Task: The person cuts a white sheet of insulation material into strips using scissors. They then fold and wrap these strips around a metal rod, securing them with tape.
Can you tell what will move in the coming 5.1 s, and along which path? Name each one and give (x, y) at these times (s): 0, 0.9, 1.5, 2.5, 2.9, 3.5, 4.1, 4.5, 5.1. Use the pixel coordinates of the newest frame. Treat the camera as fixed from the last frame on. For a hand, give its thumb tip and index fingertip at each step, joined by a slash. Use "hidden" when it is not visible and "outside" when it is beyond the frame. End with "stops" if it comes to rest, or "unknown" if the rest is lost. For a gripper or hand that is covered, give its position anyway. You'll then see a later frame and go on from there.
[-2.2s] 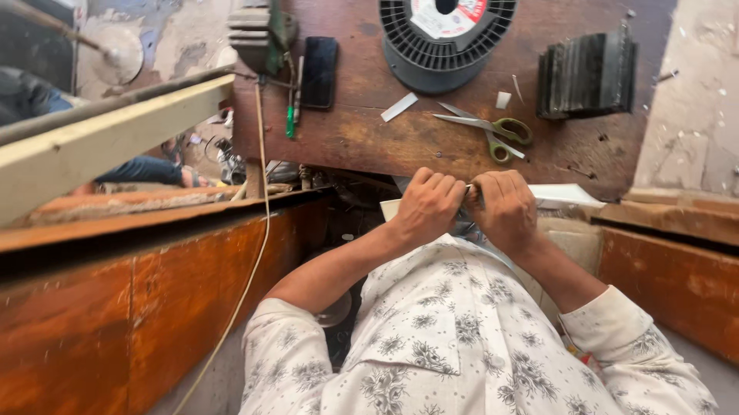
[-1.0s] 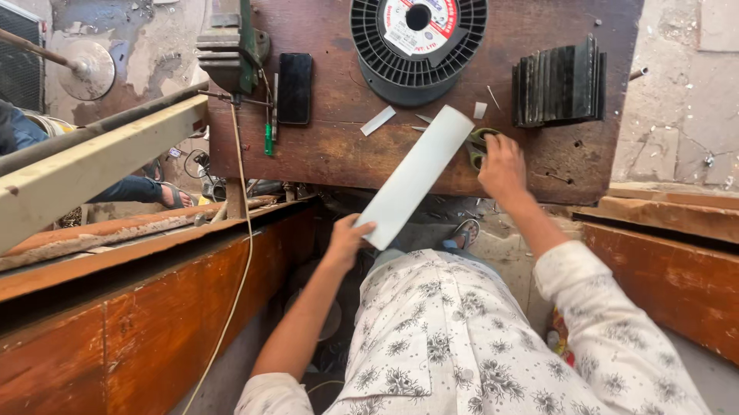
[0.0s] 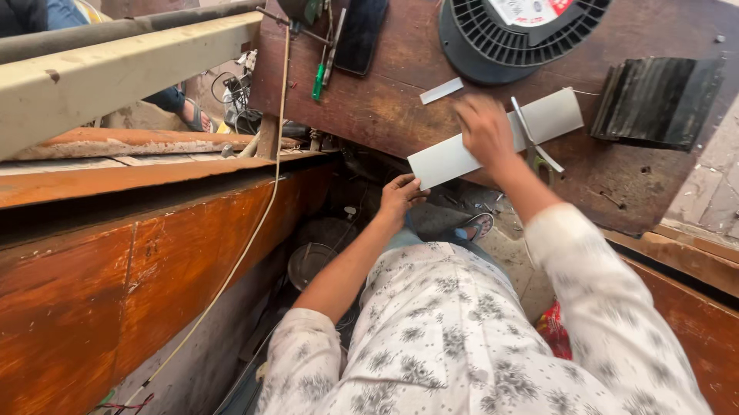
long white insulation sheet: (497, 141) (511, 136) (507, 137) (513, 137) (516, 138) (519, 140) (517, 140) (520, 143) (526, 143)
green-handled scissors: (532, 143) (532, 143) (538, 147) (448, 208) (452, 206) (456, 211) (454, 210) (458, 204) (465, 210)
small white template strip: (441, 90) (440, 196) (433, 192) (432, 195) (433, 196) (436, 199) (430, 184) stops
right hand: (458, 119)/(457, 107) (440, 191)/(444, 186) (533, 187)/(561, 155) (439, 241)/(439, 215) (438, 240)/(437, 214) (436, 247)/(441, 217) (439, 250)/(441, 220) (442, 236)/(440, 212) (443, 239)/(441, 214)

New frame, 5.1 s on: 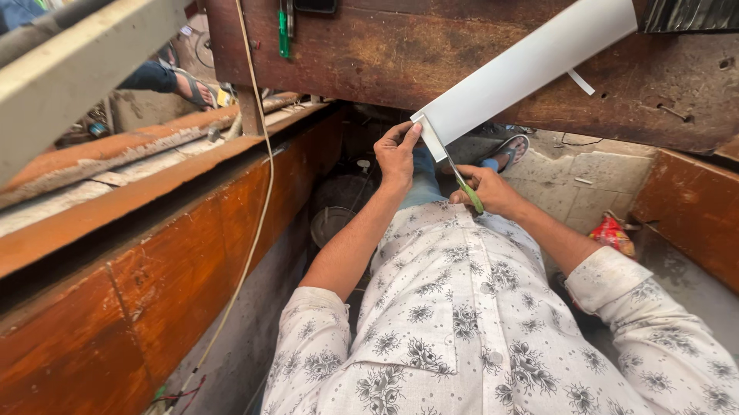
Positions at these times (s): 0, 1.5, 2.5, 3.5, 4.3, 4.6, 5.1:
long white insulation sheet: (529, 65) (536, 45) (500, 59) (502, 55) (504, 62) (510, 65) (519, 69)
green-handled scissors: (456, 173) (474, 129) (468, 111) (457, 168) (453, 171) (460, 179) (460, 174)
small white template strip: (432, 139) (447, 143) (447, 136) (428, 141) (432, 146) (428, 136) (432, 134)
cut white insulation strip: hidden (442, 133) (436, 11) stops
left hand: (419, 125)/(419, 121) (438, 130)/(437, 130) (425, 134)/(428, 131) (415, 130)/(418, 128) (420, 135)/(421, 134) (413, 121)/(413, 117) (418, 120)/(418, 117)
right hand: (448, 199)/(446, 168) (453, 150)/(462, 114) (450, 135)/(459, 103) (450, 194)/(447, 166) (444, 198)/(444, 168) (452, 205)/(449, 174) (450, 196)/(446, 170)

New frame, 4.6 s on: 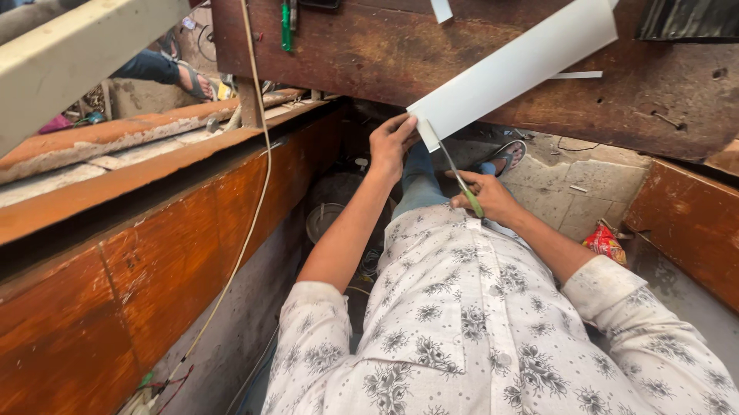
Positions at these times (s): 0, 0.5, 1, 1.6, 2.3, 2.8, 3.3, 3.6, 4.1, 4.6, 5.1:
long white insulation sheet: (514, 66) (523, 70) (525, 79) (535, 87) (530, 82) (527, 75) (510, 77) (515, 80) (517, 84) (520, 87) (524, 86)
green-handled scissors: (460, 180) (460, 175) (459, 172) (454, 162) (527, 110) (472, 118) (505, 175) (481, 186) (460, 175) stops
small white template strip: (428, 136) (433, 134) (433, 139) (434, 149) (493, 130) (458, 150) (441, 148) (444, 151) stops
cut white insulation strip: hidden hidden hidden (435, 145) outside stops
left hand: (413, 120)/(414, 116) (419, 120)/(419, 116) (420, 126)/(418, 122) (422, 133)/(422, 130) (427, 87)/(418, 89) (438, 143)/(438, 138) (428, 136)/(430, 132) (431, 137)/(434, 133) (429, 140)/(431, 137) stops
right hand: (451, 207)/(449, 175) (449, 197)/(446, 171) (449, 197)/(448, 171) (444, 188)/(441, 161) (498, 128)/(517, 94) (464, 147)/(466, 114) (488, 207)/(500, 167) (472, 213)/(472, 184) (451, 200)/(451, 173) (452, 205)/(452, 178) (452, 208)/(452, 180)

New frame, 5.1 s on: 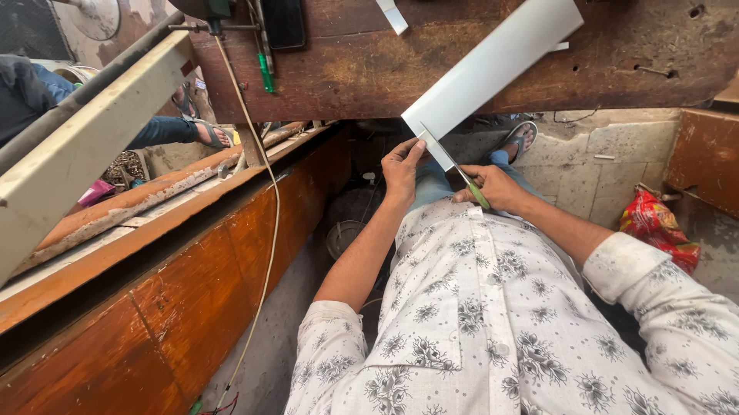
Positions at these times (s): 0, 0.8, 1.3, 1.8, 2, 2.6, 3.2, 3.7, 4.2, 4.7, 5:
long white insulation sheet: (494, 65) (505, 73) (512, 71) (514, 72) (511, 68) (511, 68) (492, 68) (495, 68) stops
green-handled scissors: (460, 171) (462, 167) (467, 167) (456, 157) (457, 155) (512, 83) (451, 111) (499, 177) (465, 165) stops
small white template strip: (438, 151) (433, 137) (436, 137) (435, 141) (432, 146) (478, 113) (445, 146) stops
cut white insulation strip: hidden hidden hidden (432, 138) (428, 142) (422, 34) stops
left hand: (420, 143)/(422, 139) (416, 130)/(417, 126) (419, 128)/(420, 124) (419, 132)/(420, 129) (417, 134)/(418, 132) (413, 84)/(409, 89) (429, 140)/(429, 134) stops
right hand: (454, 201)/(452, 172) (455, 190)/(454, 166) (458, 190)/(452, 165) (450, 184)/(445, 156) (452, 182)/(449, 158) (483, 114)/(495, 79) (450, 141)/(446, 109) (492, 210)/(489, 176) (459, 191)/(456, 162) (456, 194)/(454, 166) (457, 198)/(455, 168)

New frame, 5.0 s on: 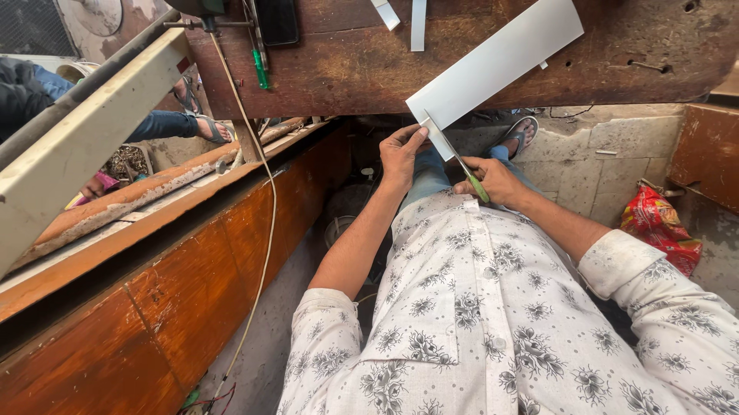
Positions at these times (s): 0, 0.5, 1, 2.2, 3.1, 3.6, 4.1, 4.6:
long white insulation sheet: (497, 63) (501, 66) (511, 66) (517, 58) (497, 58) (493, 56) (497, 63) (498, 66)
green-handled scissors: (461, 161) (467, 167) (465, 159) (462, 144) (481, 89) (494, 151) (466, 159) (464, 163)
small white template strip: (439, 141) (434, 130) (439, 128) (438, 136) (463, 127) (443, 132) (444, 137) (445, 139)
cut white insulation strip: hidden hidden hidden (430, 133) (417, 28) stops
left hand: (425, 130)/(426, 126) (414, 113)/(417, 109) (423, 117)/(422, 113) (423, 126)/(423, 124) (438, 123)/(439, 118) (429, 121)/(430, 117) stops
right hand: (454, 193)/(453, 163) (459, 196)/(456, 165) (458, 182)/(457, 157) (452, 172)/(448, 147) (465, 124)/(472, 91) (481, 187)/(487, 150) (460, 185)/(455, 159) (457, 188)/(452, 158)

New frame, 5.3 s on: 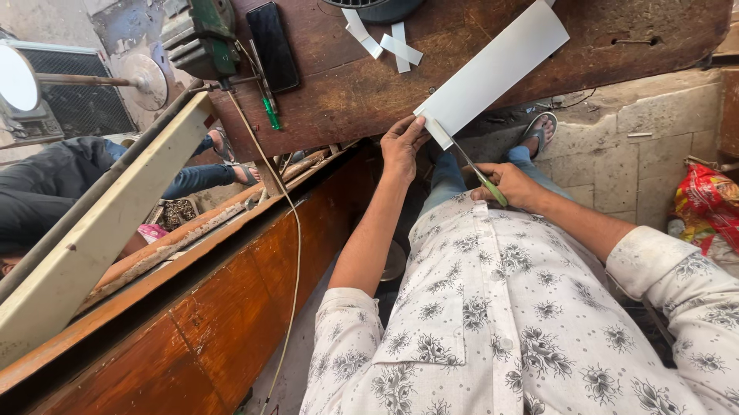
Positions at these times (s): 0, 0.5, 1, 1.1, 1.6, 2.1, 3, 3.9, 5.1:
green-handled scissors: (476, 171) (475, 163) (463, 149) (463, 150) (472, 141) (498, 95) (510, 173) (480, 164) (479, 159)
small white template strip: (440, 134) (442, 132) (443, 139) (444, 139) (444, 146) (472, 115) (455, 144) (454, 143) (447, 132)
cut white insulation strip: hidden hidden (441, 136) (440, 136) (440, 144) (409, 46) stops
left hand: (420, 120)/(420, 116) (427, 123)/(426, 120) (428, 128)/(428, 125) (426, 128)/(426, 125) (432, 133)/(432, 134) (429, 121)/(426, 129) (439, 133)/(440, 128) (438, 133)/(439, 131) (432, 124)/(432, 120)
right hand: (471, 197)/(464, 169) (466, 185)/(460, 162) (457, 170)/(449, 152) (457, 173)/(450, 153) (460, 169)/(455, 141) (476, 120)/(484, 84) (500, 206)/(503, 172) (474, 191)/(470, 164) (471, 180)/(465, 160)

